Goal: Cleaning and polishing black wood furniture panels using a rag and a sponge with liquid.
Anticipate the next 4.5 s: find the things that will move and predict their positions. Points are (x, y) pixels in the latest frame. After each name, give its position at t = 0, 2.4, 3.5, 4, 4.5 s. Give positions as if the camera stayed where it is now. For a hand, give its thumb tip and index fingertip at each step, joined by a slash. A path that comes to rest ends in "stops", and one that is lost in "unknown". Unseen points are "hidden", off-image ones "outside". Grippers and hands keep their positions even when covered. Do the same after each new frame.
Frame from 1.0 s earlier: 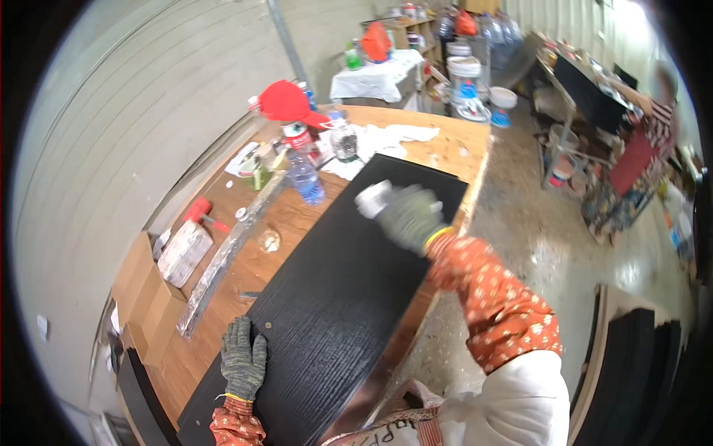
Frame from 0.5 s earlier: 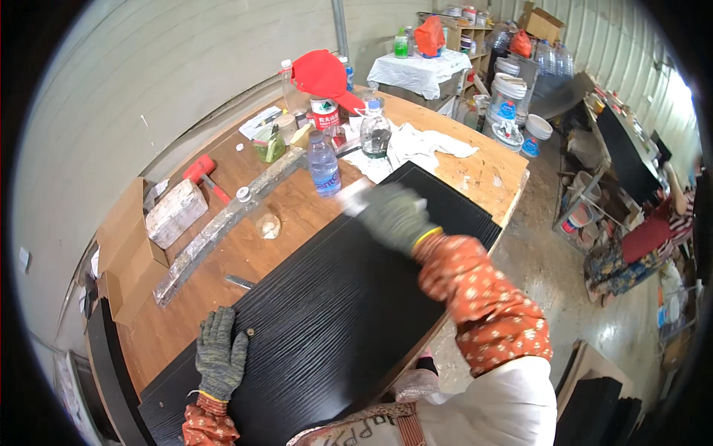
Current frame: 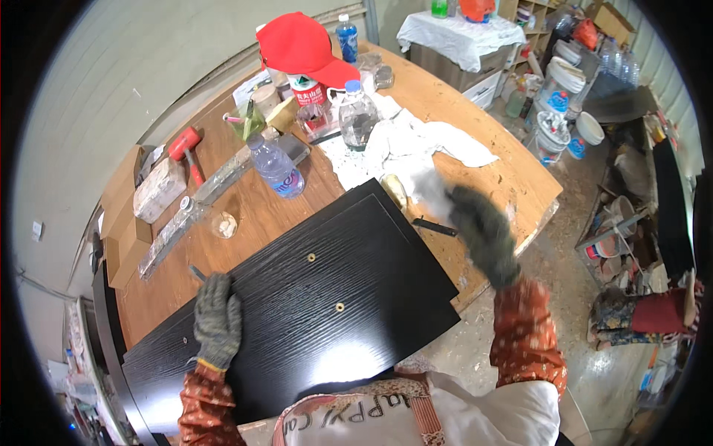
large white rag: (412, 147) (247, 307) (136, 409) (163, 351) (292, 255)
small grayish-white rag: (432, 194) hidden hidden (450, 200) (450, 200)
left hand: (233, 302)/(224, 280) (213, 327)/(214, 320) (135, 412)/(132, 401) (200, 376)/(180, 356) (323, 286)/(297, 241)
right hand: (452, 219)/(450, 195) (289, 305)/(262, 297) (317, 276)/(329, 249) (428, 210)/(433, 198) (382, 211)/(378, 190)

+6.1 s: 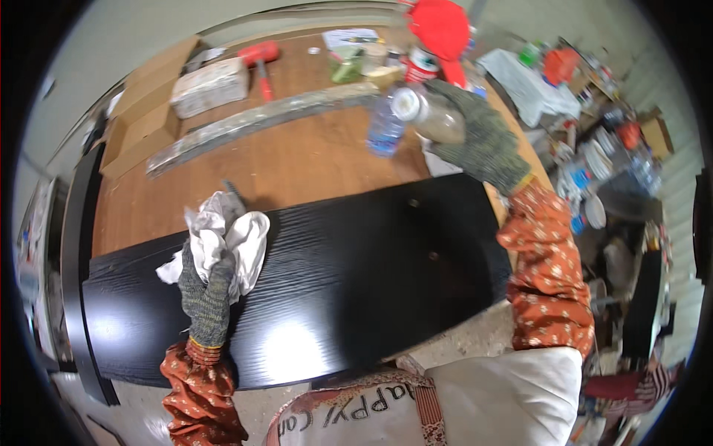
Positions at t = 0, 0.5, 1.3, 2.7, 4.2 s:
large white rag: (223, 240) (288, 221) (271, 222) (491, 224) (287, 229)
small clear bottle with white cap: (432, 115) (500, 217) (500, 198) (325, 153) (325, 153)
left hand: (231, 259)/(210, 233) (318, 245)/(303, 199) (292, 241)/(254, 211) (489, 285)/(490, 245) (329, 233)/(293, 206)
right hand: (430, 141)/(431, 87) (513, 222)/(512, 186) (511, 198)/(504, 167) (518, 284)/(523, 266) (506, 291)/(515, 266)

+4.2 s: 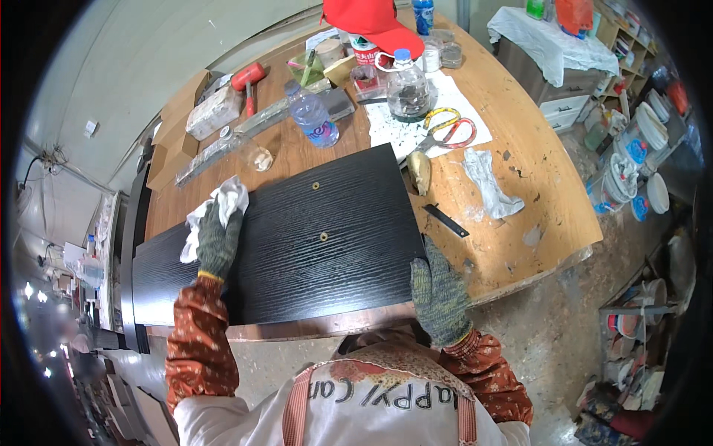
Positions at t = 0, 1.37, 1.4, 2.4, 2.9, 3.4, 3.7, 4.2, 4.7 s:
black wood panel: (262, 254) (262, 254) (262, 254) (262, 254) (262, 254) (262, 254) (262, 254) (339, 251) (337, 236)
large white rag: (219, 210) (251, 199) (251, 200) (251, 196) (339, 193) (414, 342) (378, 194) (447, 198) (448, 207)
yellow sponge: (419, 172) (412, 139) (411, 137) (441, 240) (477, 386) outside outside (478, 441) (477, 439)
left hand: (247, 210)/(229, 194) (271, 215)/(246, 191) (271, 215)/(246, 191) (268, 210)/(246, 189) (357, 219)/(346, 184) (383, 298)/(417, 262) (387, 235)/(391, 186) (431, 225)/(439, 188) (438, 245)/(444, 209)
right hand: (413, 272)/(427, 243) (410, 147)/(421, 116) (407, 147)/(418, 117) (430, 256)/(439, 221) (465, 380)/(508, 377) outside (472, 442)/(498, 441) (476, 436)/(498, 438) (473, 436)/(495, 437)

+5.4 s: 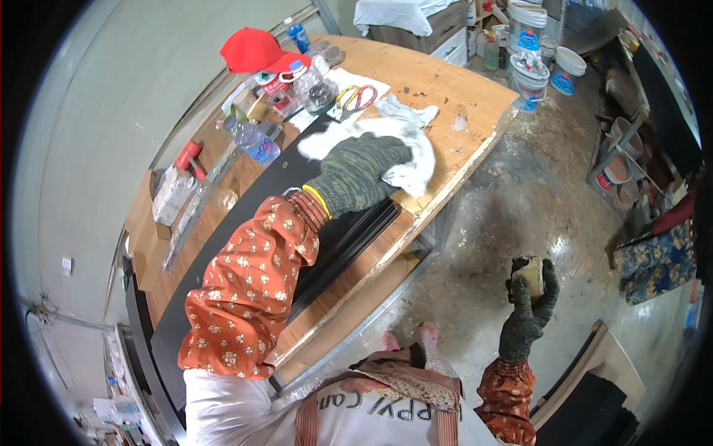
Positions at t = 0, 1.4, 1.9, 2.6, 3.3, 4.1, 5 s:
black wood panel: (278, 184) (278, 184) (278, 184) (278, 184) (278, 184) (247, 297) (264, 299)
large white rag: (384, 145) (192, 290) (165, 360) (229, 412) (218, 384) (215, 396) (202, 399)
yellow sponge: (528, 275) (278, 298) (230, 356) (196, 380) (188, 318) (153, 355) (150, 345)
left hand: (386, 176)/(396, 149) (218, 310)/(202, 288) (179, 373)/(164, 364) (241, 418)/(232, 411) (202, 375)/(203, 367) (206, 390)/(203, 381) (194, 388)/(203, 396)
right hand: (524, 283)/(547, 264) (291, 308)/(278, 291) (234, 361)/(221, 354) (205, 383)/(187, 377) (188, 327)/(180, 302) (156, 361)/(146, 345) (156, 352)/(148, 342)

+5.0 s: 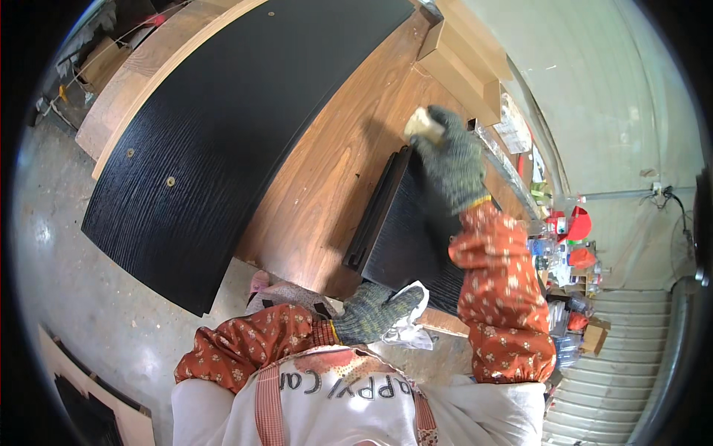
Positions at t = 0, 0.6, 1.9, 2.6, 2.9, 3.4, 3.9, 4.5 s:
black wood panel: (423, 251) (399, 239) (419, 224) stops
large white rag: (408, 321) (396, 318) (478, 279) (378, 195) (494, 281) (532, 312) (526, 259) (492, 245)
yellow sponge: (422, 125) (401, 118) (528, 305) (529, 306) (533, 320) (530, 368) (528, 361) (544, 345)
left hand: (415, 297)/(406, 314) (403, 304)/(402, 302) (479, 305)/(486, 294) (371, 239)/(356, 206) (475, 310)/(491, 288) (527, 336)/(525, 331) (517, 270)/(525, 263) (487, 259)/(484, 247)
right hand: (408, 142)/(423, 116) (400, 133)/(417, 108) (528, 306)/(531, 302) (530, 308)/(535, 303) (532, 327)/(536, 315) (532, 371)/(531, 364) (529, 364)/(529, 359) (545, 349)/(546, 340)

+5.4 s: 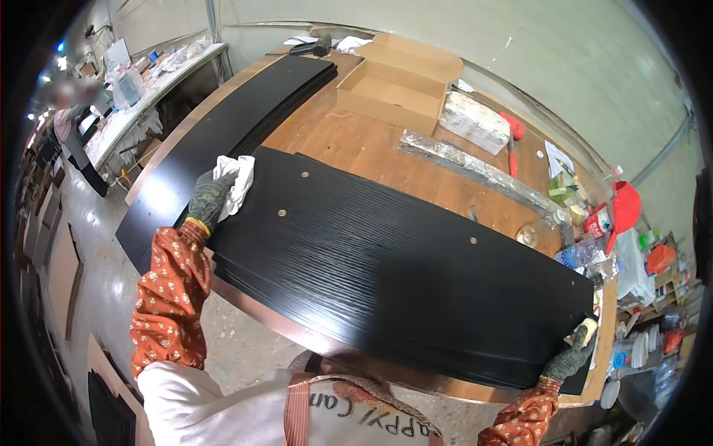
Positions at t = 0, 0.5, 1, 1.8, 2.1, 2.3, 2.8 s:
black wood panel: (407, 268) (419, 226) (398, 236) (479, 222) (464, 251) (406, 240) (418, 250)
large white rag: (234, 182) (238, 141) (231, 141) (224, 142) (200, 152) (206, 148) (176, 148)
yellow sponge: (585, 331) (574, 229) (227, 78) (194, 66) (331, 81) (527, 168) (636, 232)
left hand: (236, 172)/(236, 175) (236, 140)/(229, 141) (230, 143)/(225, 144) (220, 145)/(221, 143) (211, 158)/(197, 140) (216, 155)/(207, 137) (185, 153)/(169, 139)
right hand: (585, 329)/(590, 327) (564, 228)/(591, 215) (231, 92)/(232, 62) (206, 74)/(208, 65) (213, 89)/(221, 63) (522, 202)/(532, 158) (628, 234)/(650, 228)

